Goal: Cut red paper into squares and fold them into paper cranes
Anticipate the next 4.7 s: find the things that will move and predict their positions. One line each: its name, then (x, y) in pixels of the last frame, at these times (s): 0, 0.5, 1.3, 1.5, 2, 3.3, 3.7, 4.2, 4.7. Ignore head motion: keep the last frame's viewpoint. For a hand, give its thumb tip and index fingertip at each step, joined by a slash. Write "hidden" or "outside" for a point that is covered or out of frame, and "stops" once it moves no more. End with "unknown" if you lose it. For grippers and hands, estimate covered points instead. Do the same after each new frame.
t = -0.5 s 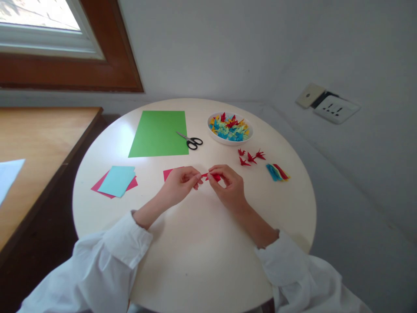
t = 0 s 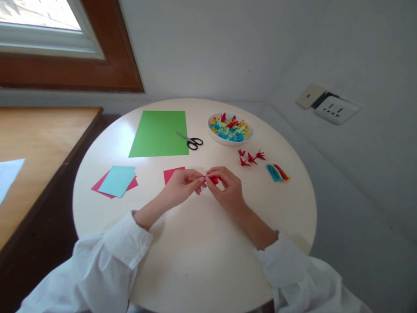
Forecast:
red paper crane: (210, 179) (210, 178) (208, 175) (206, 176) (202, 179) stops
left hand: (208, 178)/(206, 187) (206, 180)/(206, 187) (204, 174)/(202, 183) (204, 175)/(201, 183) (199, 178)/(195, 185) (198, 177)/(196, 178) stops

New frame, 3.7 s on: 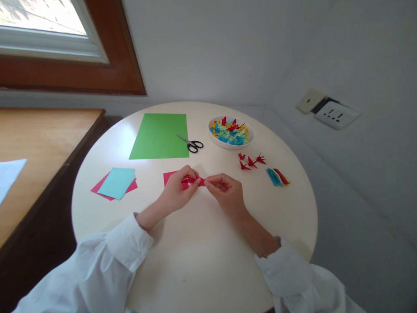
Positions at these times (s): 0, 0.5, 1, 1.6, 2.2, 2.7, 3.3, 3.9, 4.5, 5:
red paper crane: (200, 182) (201, 183) (201, 183) (199, 182) (204, 181) (202, 181) (204, 187) (203, 188) (205, 180) (208, 176)
left hand: (201, 180)/(195, 183) (199, 182)/(194, 184) (199, 181)/(195, 182) (199, 180)/(194, 179) (202, 181)/(200, 174) (204, 178)/(200, 179) (204, 184)/(203, 182) (205, 183)/(205, 181) (201, 180)/(200, 184) (201, 177)/(199, 177)
right hand: (205, 183)/(206, 183) (205, 184)/(208, 186) (204, 184)/(208, 185) (203, 182)/(206, 171) (208, 180)/(211, 172) (204, 185)/(204, 178) (206, 186)/(207, 185) (205, 188)/(208, 187) (207, 181)/(210, 183) (210, 177)/(213, 177)

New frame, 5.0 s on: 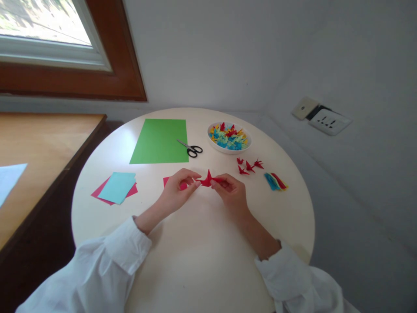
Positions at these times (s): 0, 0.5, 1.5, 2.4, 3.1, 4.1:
red paper crane: (207, 181) (205, 178) (200, 180) (203, 186) (201, 190) (208, 188)
left hand: (201, 182)/(199, 181) (200, 182)/(200, 184) (201, 179)/(196, 179) (197, 181)/(199, 180) (195, 188)/(199, 186) (204, 188)/(202, 190)
right hand: (210, 182)/(213, 181) (206, 183)/(208, 183) (209, 183)/(207, 184) (207, 188)/(210, 187) (207, 191)/(206, 192) (206, 189)/(207, 191)

